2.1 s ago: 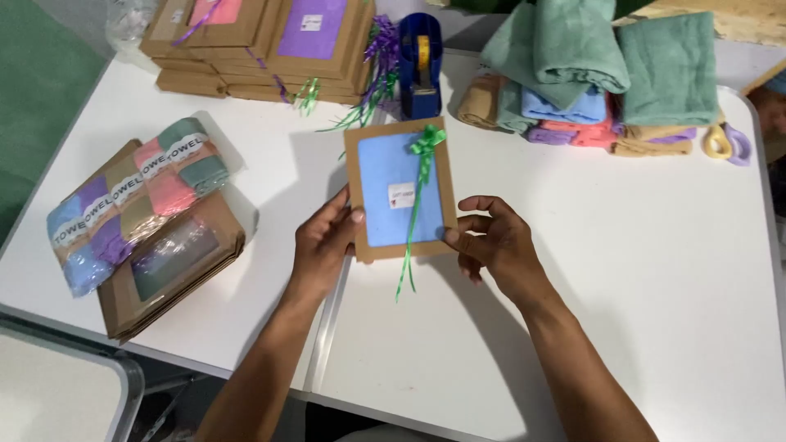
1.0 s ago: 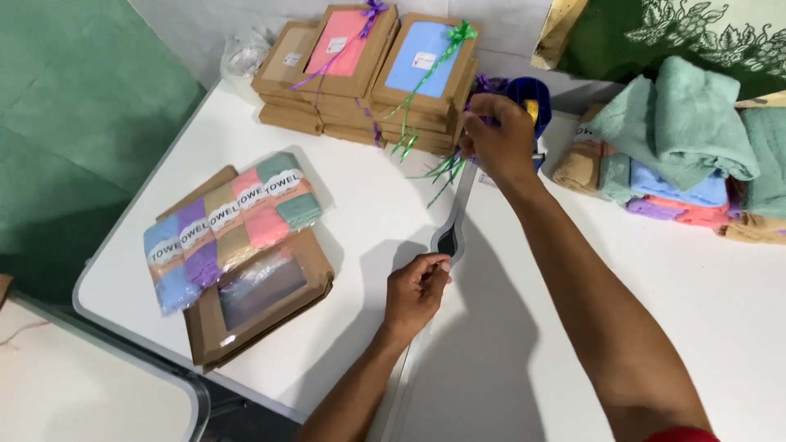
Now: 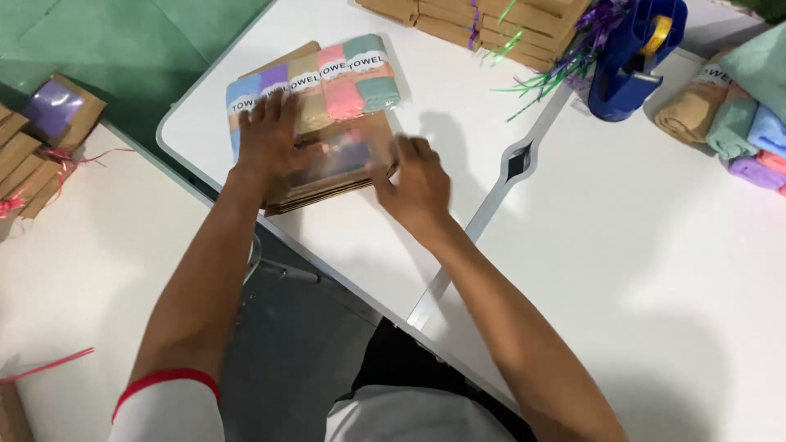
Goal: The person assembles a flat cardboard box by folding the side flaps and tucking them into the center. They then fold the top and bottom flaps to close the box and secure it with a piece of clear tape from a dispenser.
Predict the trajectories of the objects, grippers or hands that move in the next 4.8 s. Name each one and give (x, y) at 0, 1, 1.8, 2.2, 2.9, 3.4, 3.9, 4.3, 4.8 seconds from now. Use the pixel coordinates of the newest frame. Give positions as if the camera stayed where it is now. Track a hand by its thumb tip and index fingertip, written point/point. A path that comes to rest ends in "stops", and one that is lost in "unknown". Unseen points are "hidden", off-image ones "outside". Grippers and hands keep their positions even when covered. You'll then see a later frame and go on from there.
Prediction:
plastic pack of coloured rolled towels: (313, 93) (305, 67) (307, 63) (328, 111) (459, 139) stops
flat brown cardboard box with window: (329, 153) (317, 137) (386, 121) (542, 209) (570, 250) (571, 248) (567, 248) (578, 253) (580, 257)
left hand: (326, 148)/(296, 93) (277, 86)/(274, 70) (265, 83)/(271, 67) (325, 155)/(315, 114) (555, 350)/(562, 272) (549, 329)/(560, 275) (543, 334)/(551, 280) (539, 353)/(538, 311) (528, 336)/(515, 332)
right hand: (376, 166)/(394, 157) (392, 141)/(390, 139) (445, 160)/(448, 148) (602, 281)/(601, 264) (561, 335)/(596, 309) (553, 327)/(596, 312) (589, 344)/(627, 313) (585, 377)/(616, 337) (591, 362)/(586, 348)

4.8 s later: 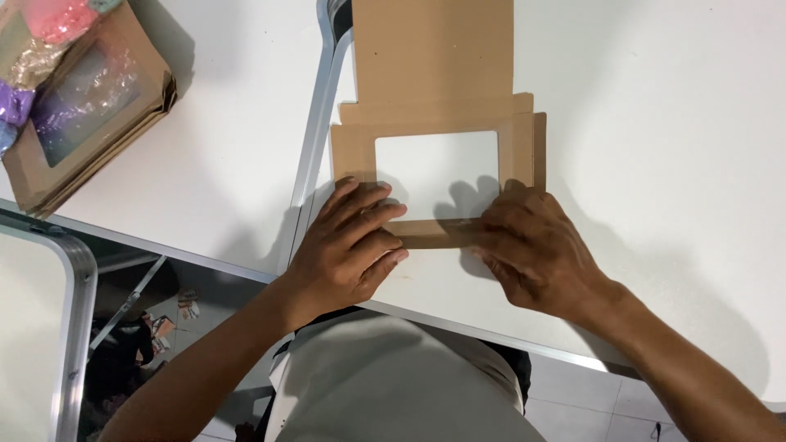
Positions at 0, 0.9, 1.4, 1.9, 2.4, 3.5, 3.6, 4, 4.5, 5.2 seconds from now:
left hand: (406, 246)/(392, 246) (402, 245)/(397, 211) (377, 249)/(371, 208) (364, 250)/(366, 212) (363, 252)/(376, 207) (389, 220)/(375, 198) (388, 220)/(374, 203) (381, 224)/(372, 215) (366, 223)/(374, 219) (362, 225)/(372, 214)
right hand: (482, 247)/(472, 234) (420, 239)/(463, 220) (402, 245)/(457, 227) (494, 240)/(549, 236) (504, 247)/(557, 221) (479, 222)/(490, 206) (478, 219)/(486, 219) (407, 225)/(428, 233) (372, 235)/(420, 219) (497, 235)/(530, 220)

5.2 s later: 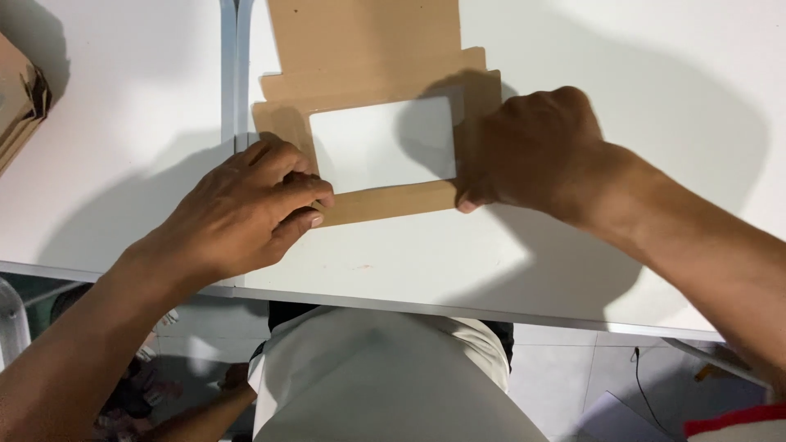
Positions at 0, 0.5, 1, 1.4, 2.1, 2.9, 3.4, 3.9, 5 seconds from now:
flat brown cardboard box with window: (378, 101) (379, 100) (379, 99) (382, 102) (379, 102) (355, 94) (360, 112) (398, 143) (403, 126)
left hand: (312, 216)/(323, 201) (367, 242)/(371, 215) (376, 254)/(372, 212) (326, 244)/(321, 223) (318, 244)/(319, 226) (298, 240)/(279, 188) (341, 264)/(334, 257) (301, 195)/(338, 172) (416, 226)/(409, 226)
right hand: (463, 205)/(496, 183) (462, 215)/(448, 199) (404, 241)/(397, 218) (375, 256)/(372, 221) (425, 264)/(445, 209) (443, 206)/(434, 189) (464, 220)/(449, 222) (517, 211)/(522, 214) (507, 231)/(517, 229)

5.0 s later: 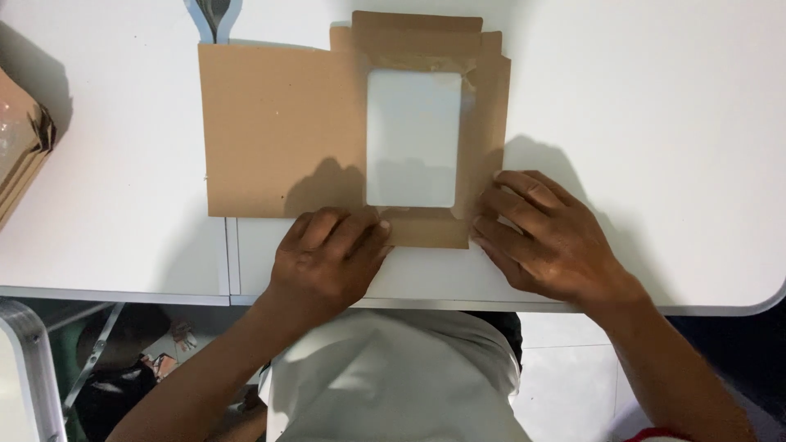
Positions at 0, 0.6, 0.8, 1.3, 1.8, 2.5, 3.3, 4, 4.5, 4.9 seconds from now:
left hand: (384, 227)/(377, 227) (381, 231)/(377, 230) (383, 234)/(377, 232) (389, 234)/(378, 227) (370, 257)/(354, 229) (352, 215)/(337, 215) (341, 223)/(338, 214) (374, 217)/(362, 214) (374, 207)/(362, 201) (364, 209)/(360, 206)
right hand: (475, 225)/(482, 223) (470, 217)/(500, 204) (472, 223)/(499, 209) (477, 214)/(510, 207) (499, 210)/(497, 203) (454, 256)/(473, 208) (444, 245)/(474, 214) (453, 212)/(454, 210) (440, 203)/(462, 205) (394, 215)/(401, 220)

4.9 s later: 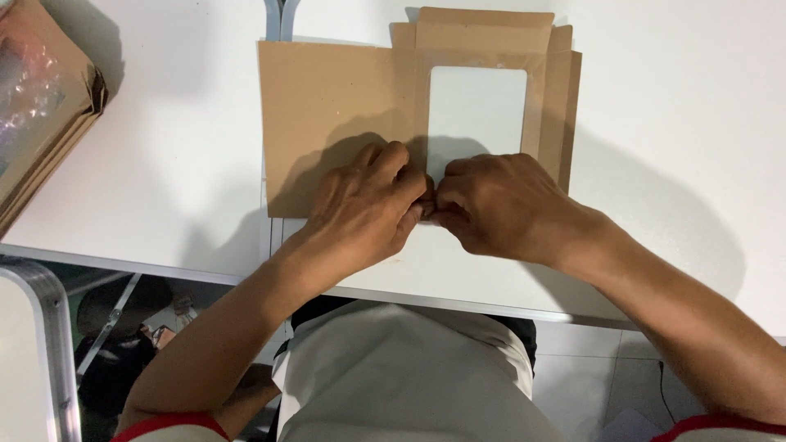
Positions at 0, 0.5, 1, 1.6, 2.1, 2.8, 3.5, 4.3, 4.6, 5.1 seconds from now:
flat brown cardboard box with window: (424, 125) (424, 122) (418, 129) (419, 126) (419, 125) (443, 127) (426, 129) (422, 131) (438, 156) (453, 177)
left hand: (412, 204)/(409, 201) (401, 206)/(397, 209) (404, 207)/(408, 206) (407, 203)/(413, 201) (424, 216)/(413, 199) (439, 211)/(431, 227) (433, 211)/(426, 225) (439, 237)/(436, 228) (408, 245)/(408, 265) (354, 258)/(363, 254)
right hand: (443, 214)/(449, 219) (420, 211)/(460, 218) (486, 211)/(538, 206) (543, 216)/(554, 223) (536, 217)/(531, 197) (466, 230)/(465, 232) (499, 221)/(502, 230) (524, 231)/(521, 229) (486, 331)/(495, 271) (584, 190)/(594, 200)

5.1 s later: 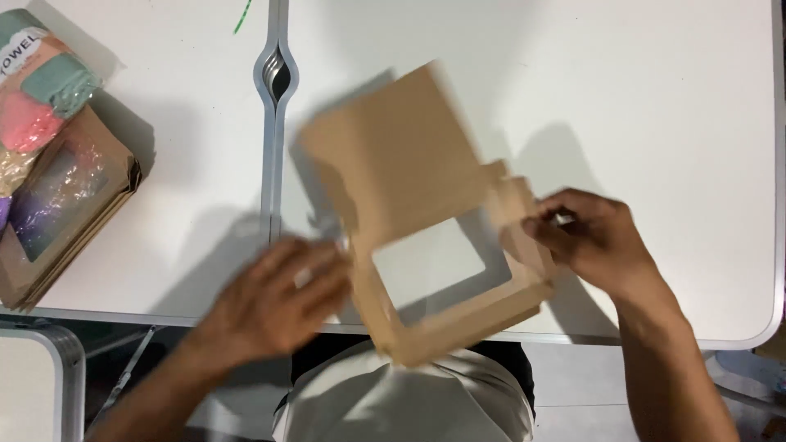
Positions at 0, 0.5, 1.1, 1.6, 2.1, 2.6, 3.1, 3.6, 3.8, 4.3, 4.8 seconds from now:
flat brown cardboard box with window: (420, 221) (458, 166) (424, 149) (434, 147) (439, 146) (438, 144) (436, 149) (432, 148) (434, 147) (440, 141) (439, 136)
left hand: (335, 288)/(343, 285) (450, 273)/(446, 256) (390, 258)/(387, 248) (380, 238)/(368, 241) (384, 237)/(375, 228) (369, 240)/(368, 234) (357, 242)/(358, 228) (368, 237)/(357, 246) (370, 231)/(361, 237) (370, 219)/(366, 217) (389, 214)/(367, 215)
right hand: (526, 222)/(536, 230) (485, 267)/(488, 257) (448, 240)/(442, 232) (442, 224)/(443, 232) (426, 224)/(458, 227) (384, 233)/(446, 218) (447, 232)/(498, 223) (441, 230)/(446, 232) (437, 223)/(426, 218) (442, 207)/(445, 210) (397, 220)/(441, 219)

